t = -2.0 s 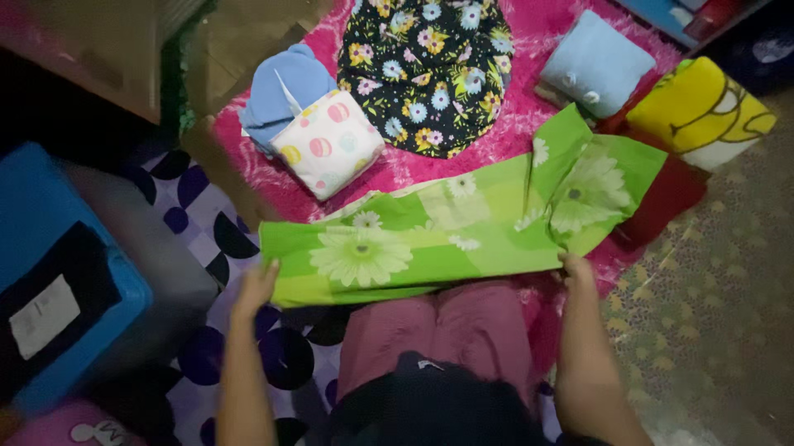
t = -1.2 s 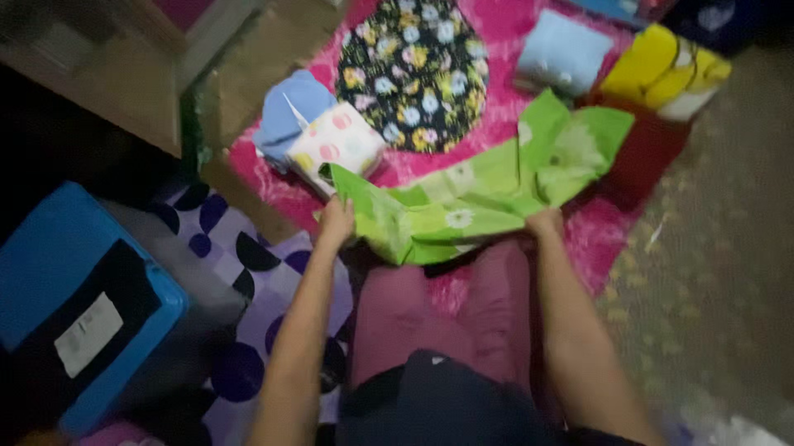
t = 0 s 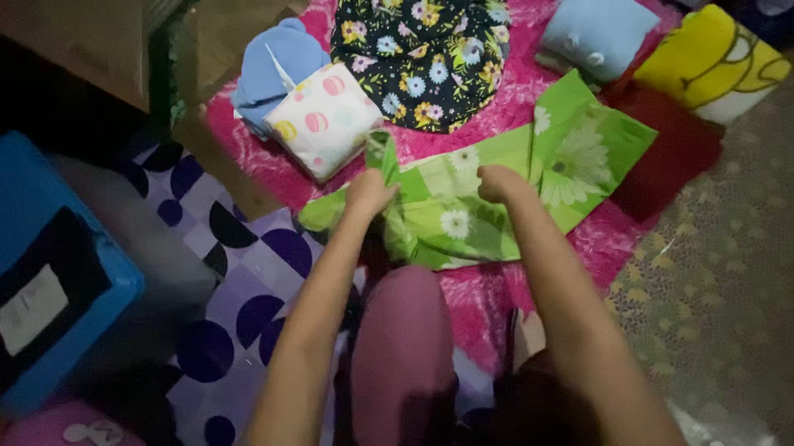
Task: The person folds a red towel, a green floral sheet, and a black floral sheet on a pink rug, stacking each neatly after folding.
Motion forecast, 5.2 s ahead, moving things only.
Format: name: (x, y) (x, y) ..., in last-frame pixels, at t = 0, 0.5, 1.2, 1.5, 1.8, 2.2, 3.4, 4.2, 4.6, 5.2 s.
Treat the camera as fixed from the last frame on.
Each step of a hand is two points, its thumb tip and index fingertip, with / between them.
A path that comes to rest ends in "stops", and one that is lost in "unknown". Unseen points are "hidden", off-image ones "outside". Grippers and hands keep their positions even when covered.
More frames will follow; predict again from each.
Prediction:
green floral sheet: (478, 204) (486, 213) (473, 212) (468, 224) (462, 226) (459, 223) (467, 217) (466, 219) (454, 204) (457, 204)
left hand: (397, 184)/(378, 180) (367, 210)/(366, 214) (271, 276)/(267, 272) (307, 270)/(304, 270) (321, 279)/(315, 274) (291, 280)/(279, 273) (306, 233)/(300, 240) (298, 250)/(297, 245) (242, 212)/(232, 200) (479, 209)/(475, 195)
right hand: (485, 185)/(480, 173) (465, 229)/(461, 213) (475, 223)/(473, 213) (470, 227)/(468, 216) (419, 257)/(414, 243) (433, 242)/(432, 230) (419, 211)/(419, 203) (439, 194)/(433, 174) (438, 158)/(426, 141) (557, 156)/(555, 143)

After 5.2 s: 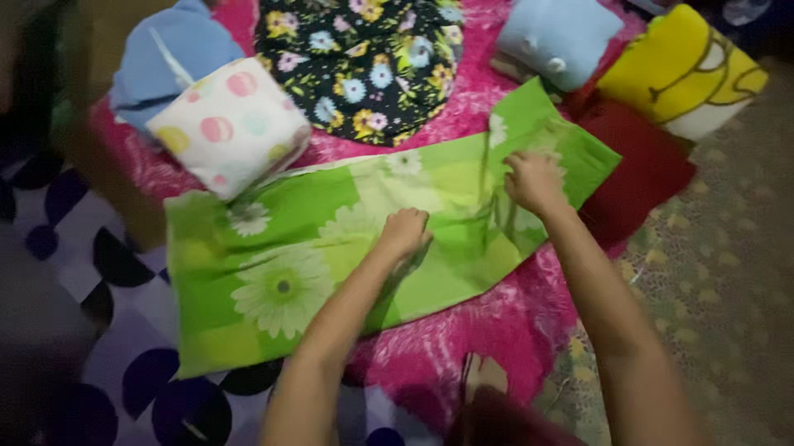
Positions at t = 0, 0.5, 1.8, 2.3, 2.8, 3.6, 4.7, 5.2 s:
green floral sheet: (403, 229) (416, 221) (420, 223) (420, 224) (422, 225) (417, 221) (420, 229) (420, 229)
left hand: (428, 235)/(424, 219) (443, 238)/(433, 213) (441, 233)/(430, 214) (433, 231)/(415, 224) (352, 249)/(333, 246) (429, 264)/(417, 239) (378, 295)/(368, 271) (319, 275)/(290, 261)
right hand: (508, 178)/(506, 163) (564, 152)/(588, 133) (624, 163)/(626, 156) (637, 150)/(642, 147) (638, 163)/(649, 155) (446, 280)/(442, 247) (417, 270)/(433, 245) (426, 256)/(447, 237)

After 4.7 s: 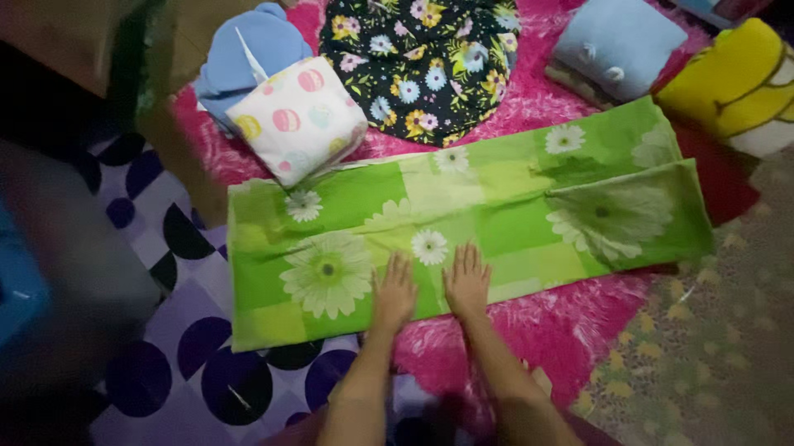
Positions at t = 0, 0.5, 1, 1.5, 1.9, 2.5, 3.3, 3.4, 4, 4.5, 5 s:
left hand: (408, 283)/(400, 259) (352, 258)/(326, 242) (343, 278)/(321, 258) (339, 276)/(327, 257) (352, 273)/(337, 250) (369, 274)/(356, 254) (316, 262)/(296, 243) (306, 268)/(281, 254) (276, 277)/(247, 269) (263, 300)/(231, 303) (335, 284)/(312, 265)
right hand: (449, 263)/(466, 239) (459, 250)/(482, 233) (464, 241)/(481, 220) (437, 263)/(450, 240) (441, 260)/(456, 239) (391, 266)/(391, 239) (444, 233)/(457, 209) (431, 237)/(449, 213) (392, 252)/(404, 225) (449, 244)/(465, 222) (446, 260)/(456, 234)

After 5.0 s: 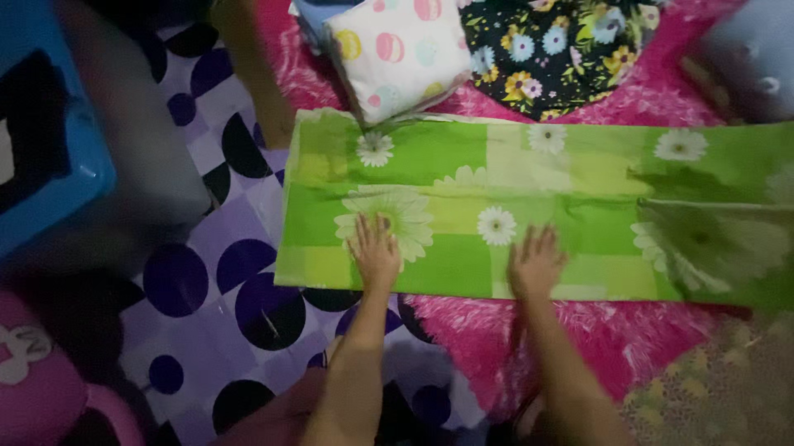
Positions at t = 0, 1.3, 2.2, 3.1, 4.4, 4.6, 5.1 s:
green floral sheet: (536, 211) (497, 213) (489, 214) (488, 213) (495, 213) (495, 213) (480, 217)
left hand: (394, 239)/(377, 215) (409, 278)/(413, 239) (492, 227)/(482, 194) (492, 228)/(480, 195) (495, 267)/(490, 231) (456, 221)/(443, 194) (303, 265)/(272, 282)
right hand: (513, 245)/(531, 222) (504, 255)/(513, 223) (535, 267)/(543, 236) (605, 255)/(642, 235) (580, 243)/(599, 216) (562, 244)/(569, 213) (517, 295)/(513, 247)

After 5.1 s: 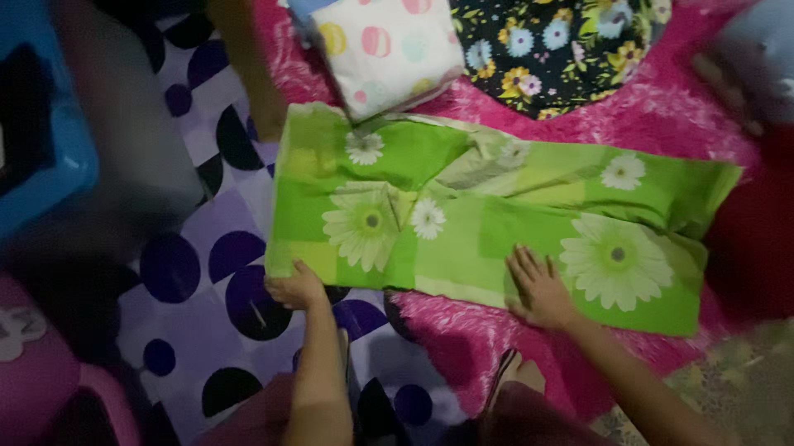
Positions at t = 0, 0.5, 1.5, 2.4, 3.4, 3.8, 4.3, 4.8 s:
green floral sheet: (478, 221) (471, 217) (440, 205) (455, 203) (405, 233) (415, 239) (419, 246) (427, 252)
left hand: (298, 260)/(267, 276) (288, 246)/(280, 241) (303, 228)/(273, 212) (325, 133)/(323, 133) (234, 221)/(235, 202) (241, 234)/(241, 214) (234, 232)/(225, 214) (323, 237)/(320, 205)
right hand: (510, 302)/(508, 253) (411, 278)/(406, 261) (441, 221)/(448, 189) (465, 161)/(472, 148) (408, 242)/(407, 225) (409, 255)/(408, 242) (394, 264)/(392, 257) (370, 246)/(370, 216)

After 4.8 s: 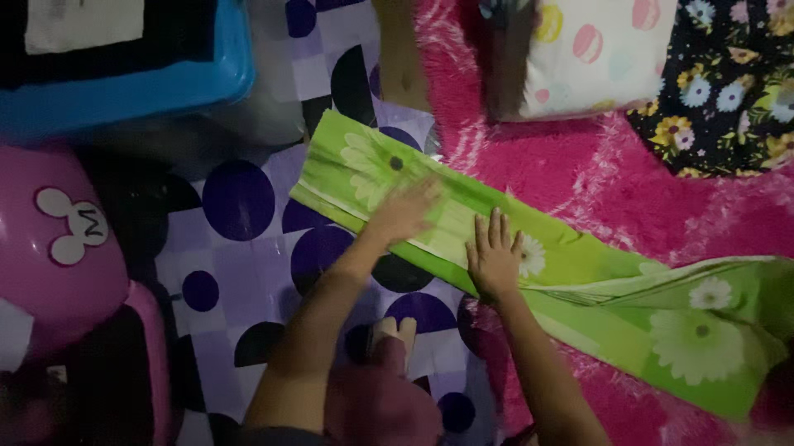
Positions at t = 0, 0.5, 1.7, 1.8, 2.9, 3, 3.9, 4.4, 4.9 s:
green floral sheet: (527, 270) (527, 267) (527, 267) (527, 267) (559, 274) (562, 270) (553, 273) (550, 275) (564, 279)
left hand: (421, 217)/(429, 182) (425, 196)/(436, 171) (441, 225)/(457, 196) (424, 210)/(433, 178) (645, 323)/(638, 302) (677, 326)/(683, 299) (658, 380)/(697, 373) (561, 298)/(581, 291) (614, 283)/(627, 258)
right hand: (466, 243)/(478, 212) (466, 240)/(479, 210) (466, 242)/(477, 212) (467, 246)/(479, 215) (726, 332)/(717, 324) (733, 337)/(724, 329) (775, 374)/(778, 374) (758, 392)/(764, 387) (685, 323)/(708, 306)

